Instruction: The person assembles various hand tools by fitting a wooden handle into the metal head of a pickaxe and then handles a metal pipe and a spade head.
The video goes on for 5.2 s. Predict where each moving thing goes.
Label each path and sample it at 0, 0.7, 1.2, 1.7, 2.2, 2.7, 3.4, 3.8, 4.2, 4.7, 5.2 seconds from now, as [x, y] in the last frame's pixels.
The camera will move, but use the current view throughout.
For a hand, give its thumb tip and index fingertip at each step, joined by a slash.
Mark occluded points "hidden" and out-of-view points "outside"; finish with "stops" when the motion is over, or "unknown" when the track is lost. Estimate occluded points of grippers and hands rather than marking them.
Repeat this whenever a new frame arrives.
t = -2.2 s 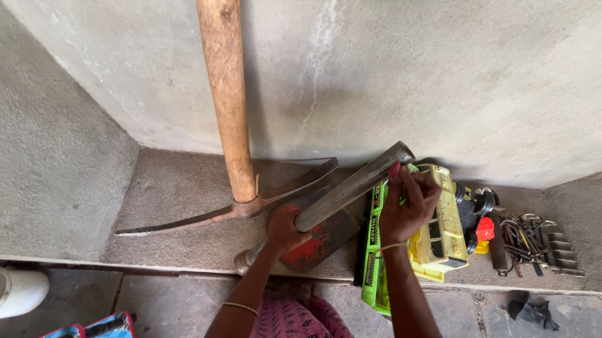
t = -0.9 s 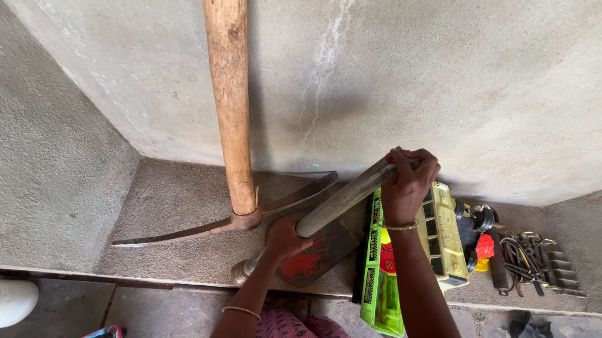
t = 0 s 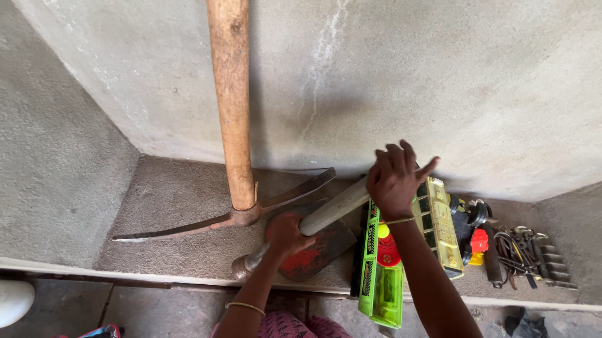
spade with metal pipe handle and red blade: [325, 215] [318, 224] [320, 226] [323, 224] [332, 216] [334, 217] [335, 216] [319, 221] [315, 222] [319, 217] [309, 221]
left hand: [317, 239]/[307, 224] [330, 241]/[318, 194] [387, 186]/[384, 186] [308, 218]/[310, 222] [324, 216]/[325, 211] [327, 205]/[326, 210] [327, 213]/[325, 213] [283, 219]/[284, 215] [234, 229]/[227, 223] [234, 238]/[222, 233] [357, 212]/[355, 200]
right hand: [383, 157]/[378, 157] [315, 215]/[327, 192] [435, 165]/[420, 157] [441, 174]/[426, 171] [443, 183]/[430, 178] [453, 188]/[433, 177] [464, 194]/[444, 177] [464, 194]/[447, 184] [462, 198]/[443, 183] [462, 200]/[443, 187] [443, 218]/[414, 184]

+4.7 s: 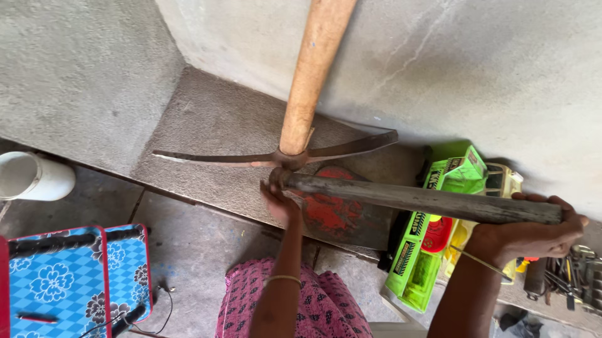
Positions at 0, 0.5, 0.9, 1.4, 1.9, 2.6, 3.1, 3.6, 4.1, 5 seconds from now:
spade with metal pipe handle and red blade: [376, 193] [366, 196] [380, 198] [404, 197] [383, 196] [362, 197] [365, 196] [399, 191] [386, 188] [386, 184]
small piece of sandpaper: hidden hidden hidden hidden hidden [428, 199] [423, 212] [502, 223] [498, 214] hidden
left hand: [274, 187]/[261, 180] [432, 203]/[433, 189] [328, 183]/[330, 186] [396, 198]/[396, 186] [367, 193]/[368, 187] [418, 221]/[440, 167] [418, 208]/[423, 200] [396, 182]/[375, 191] [385, 173]/[375, 189] [386, 170]/[373, 184]
right hand: [582, 227]/[555, 202] [547, 242]/[517, 189] [525, 240]/[470, 196] [521, 241]/[475, 193] [513, 241]/[466, 195] [427, 197]/[437, 181] [412, 205]/[424, 201] [510, 209]/[506, 208] [485, 196]/[504, 209] [358, 201]/[367, 204]

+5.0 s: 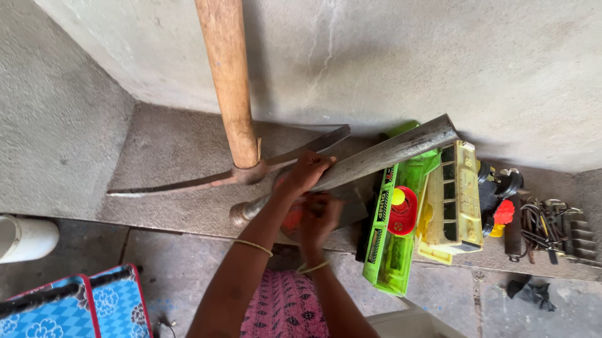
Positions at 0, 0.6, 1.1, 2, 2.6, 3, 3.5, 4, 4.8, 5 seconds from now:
spade with metal pipe handle and red blade: [339, 173] [336, 178] [359, 183] [295, 243] [179, 247] [145, 268] [122, 277] [116, 271] [115, 252] [89, 259]
small piece of sandpaper: hidden hidden hidden hidden [121, 271] [232, 196] [226, 209] [227, 210] [228, 202] [172, 235]
left hand: [335, 159]/[327, 175] [329, 162]/[320, 178] [352, 164]/[347, 147] [246, 213]/[244, 199] outside/[91, 319] outside outside outside outside/[38, 246] outside/[28, 249]
right hand: [312, 195]/[320, 196] [271, 213]/[275, 210] [455, 175]/[445, 159] [253, 202]/[238, 205] [168, 272]/[135, 277] [234, 197]/[225, 197] [226, 205]/[215, 201] [224, 206]/[215, 199] [228, 205]/[220, 192] [174, 239]/[158, 225]

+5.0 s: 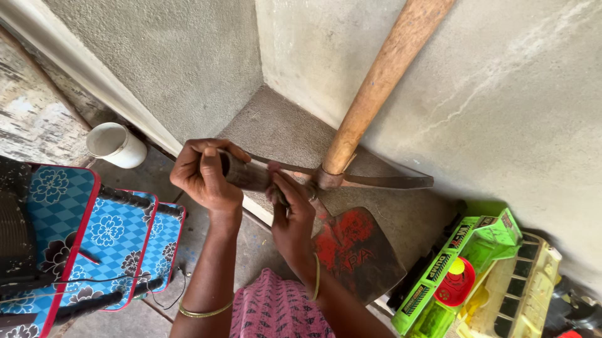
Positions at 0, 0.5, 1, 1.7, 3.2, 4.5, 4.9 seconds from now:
spade with metal pipe handle and red blade: [256, 177] [244, 165] [238, 158] [272, 166] [388, 195] [415, 191] [406, 208]
small piece of sandpaper: [277, 193] [268, 180] [264, 170] [310, 183] hidden hidden hidden
left hand: [208, 146]/[226, 150] [215, 141]/[233, 143] [207, 130]/[225, 137] [213, 120]/[231, 128] [388, 125]/[360, 123] [437, 206]/[431, 177] [403, 224]/[399, 202]
right hand: [275, 197]/[275, 180] [276, 189]/[265, 165] [270, 180]/[258, 156] [305, 179]/[301, 174] [343, 180]/[346, 169] [337, 221]/[344, 214] [320, 226]/[329, 214]

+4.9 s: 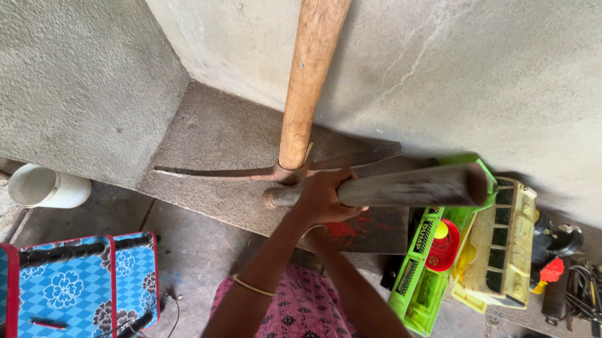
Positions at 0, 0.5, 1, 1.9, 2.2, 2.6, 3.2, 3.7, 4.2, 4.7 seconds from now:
spade with metal pipe handle and red blade: [362, 192] [371, 201] [379, 199] stops
left hand: [363, 211]/[354, 187] [370, 214]/[359, 196] [376, 212]/[365, 191] [384, 210]/[372, 189] [384, 212]/[374, 188] [380, 210]/[371, 190] [381, 211]/[371, 190] [381, 210]/[370, 191] stops
right hand: [293, 218]/[299, 204] [337, 201]/[342, 192] [367, 212]/[377, 202] [356, 218]/[369, 202] [336, 236]/[346, 215] [299, 242]/[309, 219] [304, 243]/[317, 220] [329, 234]/[348, 215] [346, 233]/[371, 216] [348, 238]/[376, 221]

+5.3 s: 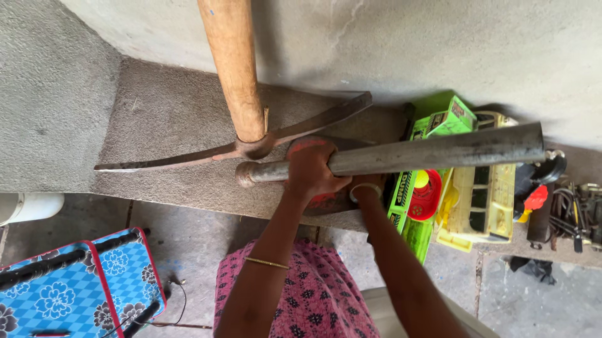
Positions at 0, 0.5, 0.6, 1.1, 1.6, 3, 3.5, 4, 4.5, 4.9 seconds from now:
spade with metal pipe handle and red blade: [350, 162] [350, 154] [350, 155] [354, 154] [355, 154] [352, 149] stops
left hand: [348, 175]/[335, 158] [351, 166]/[334, 152] [352, 170]/[335, 152] [356, 170]/[339, 151] [356, 169]/[339, 148] [355, 163]/[339, 144] [353, 163]/[337, 147] stops
right hand: [347, 176]/[366, 160] [333, 193]/[365, 176] [342, 179]/[368, 163] [326, 164]/[333, 143] [346, 160]/[325, 149] [314, 203]/[327, 178] [328, 209]/[346, 188] [327, 208]/[345, 186] [319, 209]/[335, 186] [289, 229]/[297, 199]

